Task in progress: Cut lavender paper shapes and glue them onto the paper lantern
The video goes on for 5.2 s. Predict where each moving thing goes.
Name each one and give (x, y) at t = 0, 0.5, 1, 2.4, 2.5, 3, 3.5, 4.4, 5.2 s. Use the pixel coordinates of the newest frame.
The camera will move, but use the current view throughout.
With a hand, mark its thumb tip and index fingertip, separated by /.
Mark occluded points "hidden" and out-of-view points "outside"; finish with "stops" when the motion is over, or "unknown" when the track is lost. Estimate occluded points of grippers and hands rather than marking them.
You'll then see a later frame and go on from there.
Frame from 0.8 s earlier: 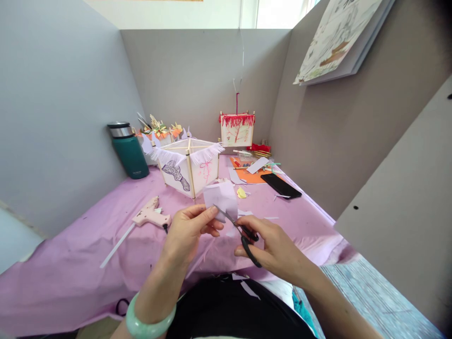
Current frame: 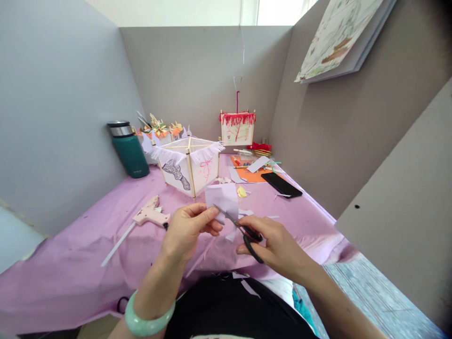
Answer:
black-handled scissors: (247, 236) (246, 237) (244, 240) (236, 242) stops
lavender paper shape: (222, 201) (223, 201) (225, 203) (224, 204) (224, 204) (224, 207) stops
right hand: (238, 245)/(237, 231) (237, 245)/(237, 230) (237, 249)/(233, 237) (224, 248)/(226, 234) stops

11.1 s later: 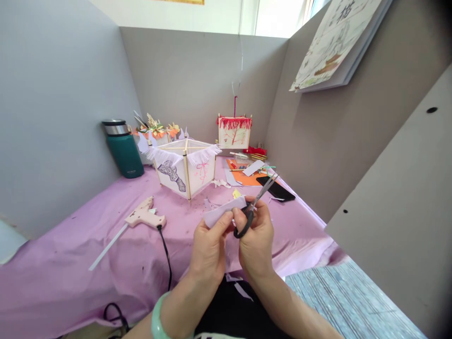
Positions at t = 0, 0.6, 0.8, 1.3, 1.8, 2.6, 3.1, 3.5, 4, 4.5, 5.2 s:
black-handled scissors: (253, 207) (247, 248) (239, 252) (235, 242) stops
lavender paper shape: (224, 211) (205, 201) (210, 204) (211, 206) (211, 206) (210, 206) (208, 205) stops
left hand: (232, 213)/(230, 209) (210, 204)/(205, 204) (215, 207)/(211, 206) (219, 206)/(218, 205) (219, 206)/(218, 205) (218, 208)/(218, 207) (219, 210)/(217, 210) (219, 211)/(218, 211) (219, 214)/(218, 214) (222, 217)/(221, 216) (222, 217)/(221, 217)
right hand: (236, 210)/(246, 201) (238, 257)/(238, 237) (232, 267)/(230, 244) (225, 251)/(224, 238) (224, 250)/(225, 237) (225, 251)/(226, 239) (228, 255)/(229, 241) (229, 255)/(230, 240) (229, 256)/(231, 241) (227, 252)/(230, 239) (224, 254)/(228, 236)

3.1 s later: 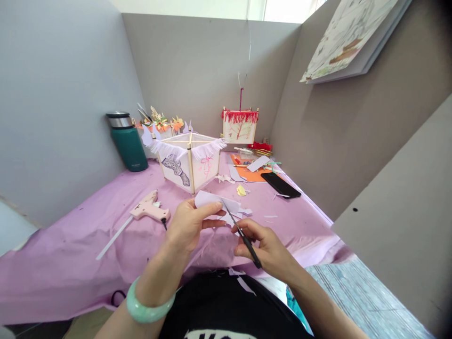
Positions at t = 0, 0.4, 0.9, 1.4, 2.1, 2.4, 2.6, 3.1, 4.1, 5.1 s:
black-handled scissors: (243, 237) (244, 236) (245, 236) (243, 236) (242, 235) (242, 235) (241, 233) (244, 203) (258, 200) (258, 200)
lavender paper shape: (213, 200) (213, 200) (212, 200) (213, 202) (211, 202) (211, 202) (210, 202) (196, 201) (217, 199) (227, 202)
left hand: (224, 205)/(222, 205) (225, 206)/(223, 206) (224, 208)/(223, 209) (227, 211)/(226, 210) (228, 212)/(226, 211) (227, 213)/(227, 211) (226, 211)/(224, 211) (208, 203)/(205, 203) (211, 194)/(212, 199) (226, 200)/(225, 202)
right hand: (233, 249)/(233, 236) (234, 250)/(234, 235) (233, 250)/(236, 236) (231, 247)/(234, 234) (228, 249)/(232, 231) (227, 248)/(230, 228) (228, 242)/(233, 227) (251, 206)/(248, 201) (234, 196)/(238, 207) (232, 199)/(234, 203)

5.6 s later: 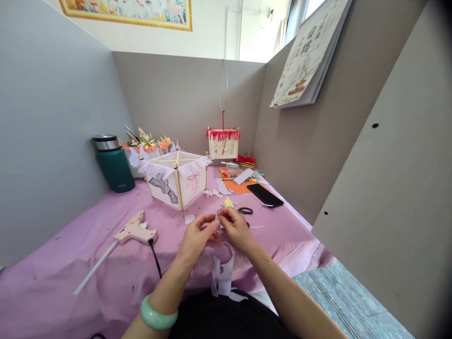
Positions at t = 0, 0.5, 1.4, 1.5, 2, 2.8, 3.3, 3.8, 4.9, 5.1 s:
lavender paper shape: (218, 218) (216, 214) (213, 214) (213, 214) (216, 216) (211, 215) (210, 215) (209, 215) (207, 217) (205, 215)
left hand: (221, 220)/(216, 217) (216, 216)/(218, 215) (213, 218)/(211, 214) (212, 218)/(210, 214) (216, 222)/(214, 216) (214, 222)/(208, 221) (212, 221)/(206, 220) (208, 219)/(204, 218) (214, 224)/(210, 220) (210, 219)/(207, 219)
right hand: (220, 216)/(220, 221) (220, 215)/(219, 217) (219, 215)/(214, 212) (219, 215)/(214, 213) (216, 220)/(216, 223) (216, 220)/(218, 216) (217, 218)/(217, 219) (215, 220)/(218, 220) stops

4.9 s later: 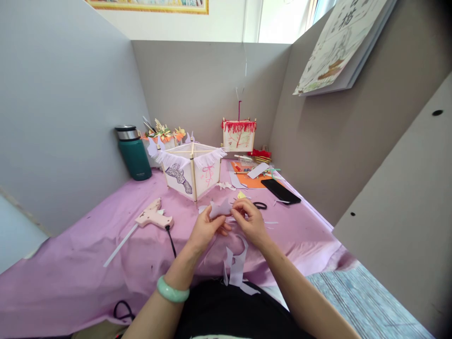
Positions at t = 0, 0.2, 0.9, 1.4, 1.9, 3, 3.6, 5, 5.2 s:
pink hot glue gun: (153, 217) (153, 217) (144, 216) (248, 224) (232, 238) (227, 236) (228, 234) (243, 232) (243, 232)
lavender paper shape: (221, 208) (219, 206) (9, 222) (168, 218) (183, 237) (186, 232) (186, 231) (194, 158) (196, 157)
left hand: (229, 216)/(224, 211) (224, 210)/(221, 210) (47, 226)/(33, 229) (163, 218)/(164, 214) (177, 231)/(183, 231) (176, 229)/(184, 227) (177, 227)/(185, 226) (192, 163)/(188, 165) (192, 162)/(186, 165)
right hand: (233, 209)/(233, 214) (232, 211)/(233, 214) (145, 229)/(153, 213) (245, 239)/(222, 228) (235, 251)/(216, 263) (224, 247)/(216, 265) (223, 245)/(217, 263) (236, 245)/(228, 250) (236, 244)/(228, 249)

